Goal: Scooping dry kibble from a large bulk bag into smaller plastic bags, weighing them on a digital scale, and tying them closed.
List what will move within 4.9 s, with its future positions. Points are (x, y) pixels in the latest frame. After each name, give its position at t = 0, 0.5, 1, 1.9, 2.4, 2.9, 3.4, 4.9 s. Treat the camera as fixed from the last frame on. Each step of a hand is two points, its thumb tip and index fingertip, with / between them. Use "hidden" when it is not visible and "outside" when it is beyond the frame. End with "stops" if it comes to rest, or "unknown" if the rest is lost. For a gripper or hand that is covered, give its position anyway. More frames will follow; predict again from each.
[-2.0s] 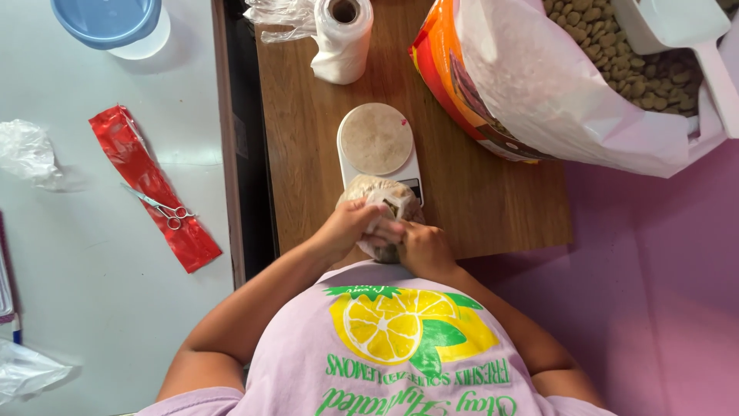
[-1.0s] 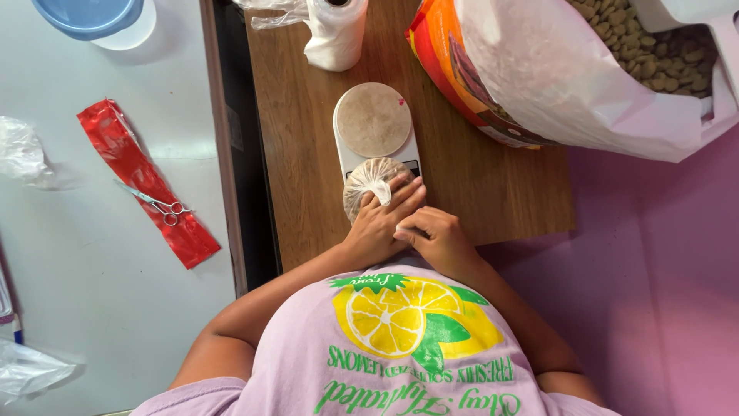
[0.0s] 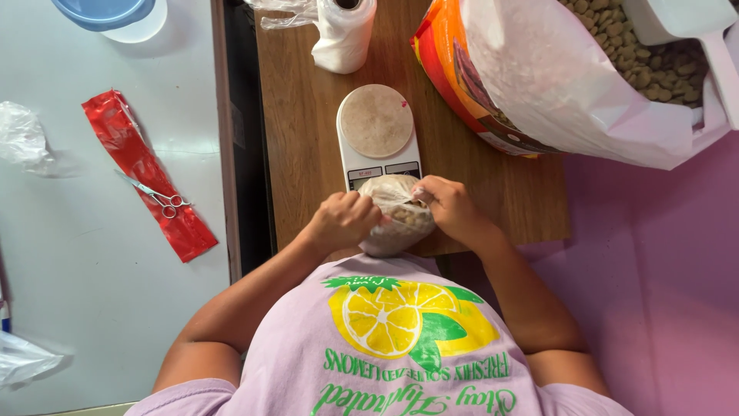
small clear plastic bag of kibble: (393, 215) (379, 211) (377, 213) (398, 202) (411, 221) (419, 217) (410, 204) (402, 207)
left hand: (385, 219)/(370, 216) (365, 183)/(363, 182) (360, 199)/(364, 194) (415, 195)/(398, 215) (408, 210)/(400, 148) (425, 178)/(422, 186) (411, 188)/(426, 190) (425, 211)/(416, 204)
right hand: (411, 196)/(409, 197) (396, 264)/(416, 183) (404, 193)/(402, 195) (394, 170)/(396, 174) (400, 180)/(393, 184) (424, 267)/(442, 188) (430, 187)/(435, 193) (431, 196)/(440, 200)

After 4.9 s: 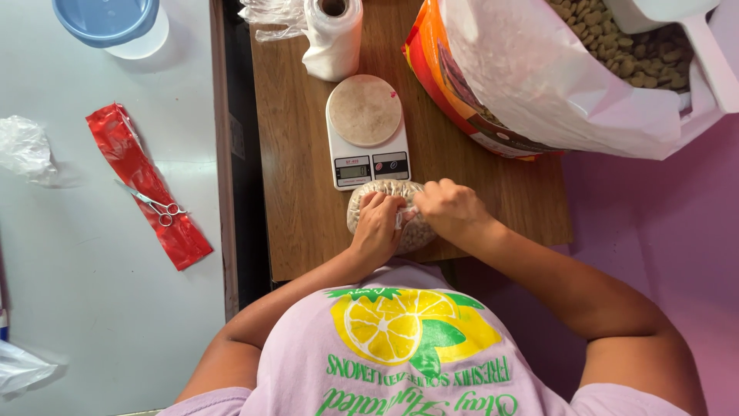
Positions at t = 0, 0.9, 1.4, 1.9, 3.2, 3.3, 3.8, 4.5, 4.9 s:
small clear plastic bag of kibble: (391, 215) (392, 218) (401, 219) (400, 220) (407, 214) (407, 217) (415, 226) (401, 220) (405, 220)
left hand: (412, 218)/(404, 211) (420, 196)/(412, 196) (423, 196)/(420, 193) (416, 194)/(415, 202) (413, 199)/(411, 210) (413, 201)/(412, 212) (420, 229)/(420, 225) (421, 227)/(413, 232) (425, 224)/(418, 224)
right hand: (422, 204)/(431, 208) (418, 221)/(423, 212) (408, 222)/(418, 222) (419, 225)/(404, 221) (430, 221)/(425, 230) (430, 220)/(424, 230) (430, 227)/(423, 232) (419, 202)/(415, 208) (422, 203)/(415, 192)

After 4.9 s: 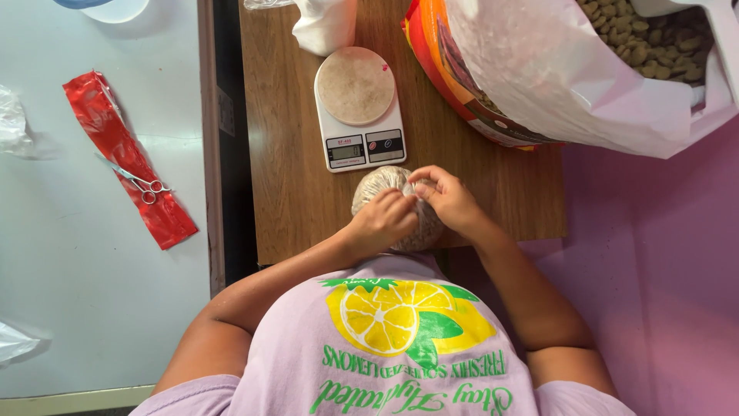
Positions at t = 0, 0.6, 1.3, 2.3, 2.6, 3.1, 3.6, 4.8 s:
small clear plastic bag of kibble: (398, 208) (406, 195) (398, 206) (398, 201) (399, 200) (404, 208) (418, 232) (388, 201)
left hand: (419, 214)/(412, 214) (404, 189)/(388, 187) (404, 206)/(391, 211) (389, 200)/(377, 209) (397, 201)/(387, 208) (397, 207)/(397, 214) (427, 212)/(409, 212) (384, 199)/(381, 206)
right hand: (417, 191)/(411, 180) (415, 208)/(418, 191) (403, 207)/(407, 197) (424, 188)/(432, 195) (426, 191)/(432, 197) (434, 192)/(437, 201) (433, 213)/(433, 213) (406, 204)/(406, 193)

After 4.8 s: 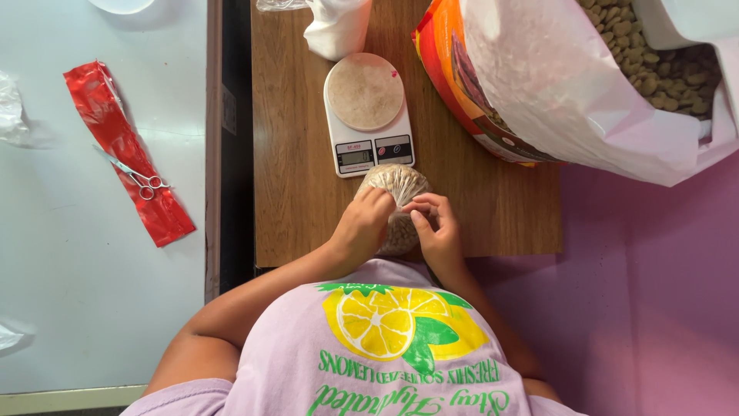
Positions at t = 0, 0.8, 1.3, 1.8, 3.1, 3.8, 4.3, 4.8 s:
small clear plastic bag of kibble: (395, 208) (391, 213) (389, 212) (392, 212) (398, 212) (408, 218) (397, 211) (390, 208)
left hand: (392, 206)/(388, 213) (393, 212)/(379, 210) (392, 214)/(378, 209) (389, 214)/(380, 208) (416, 221)/(411, 221) (402, 204)/(376, 187) (410, 227)/(404, 176) (385, 218)/(367, 167)
right hand: (413, 212)/(414, 201) (398, 218)/(397, 222) (395, 213)/(398, 216) (389, 227)/(399, 215) (425, 211)/(431, 188) (451, 187)/(427, 188) (406, 209)/(412, 180) (413, 201)/(422, 177)

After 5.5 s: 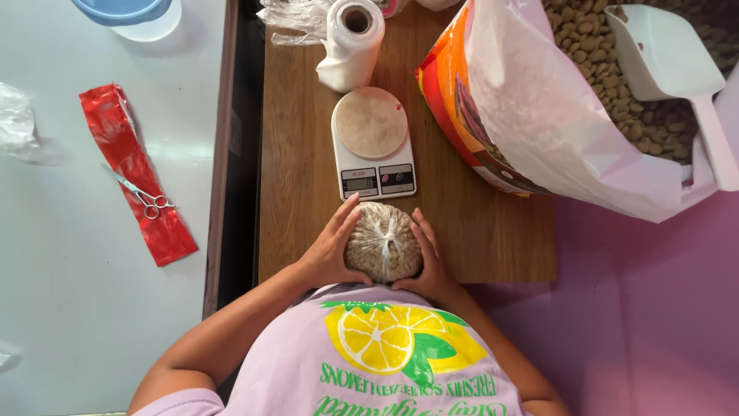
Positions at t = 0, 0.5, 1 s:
left hand: (373, 283)/(362, 205) (380, 282)/(380, 215) (382, 261)/(380, 227)
right hand: (389, 288)/(412, 222) (390, 289)/(402, 220) (419, 261)/(406, 212)

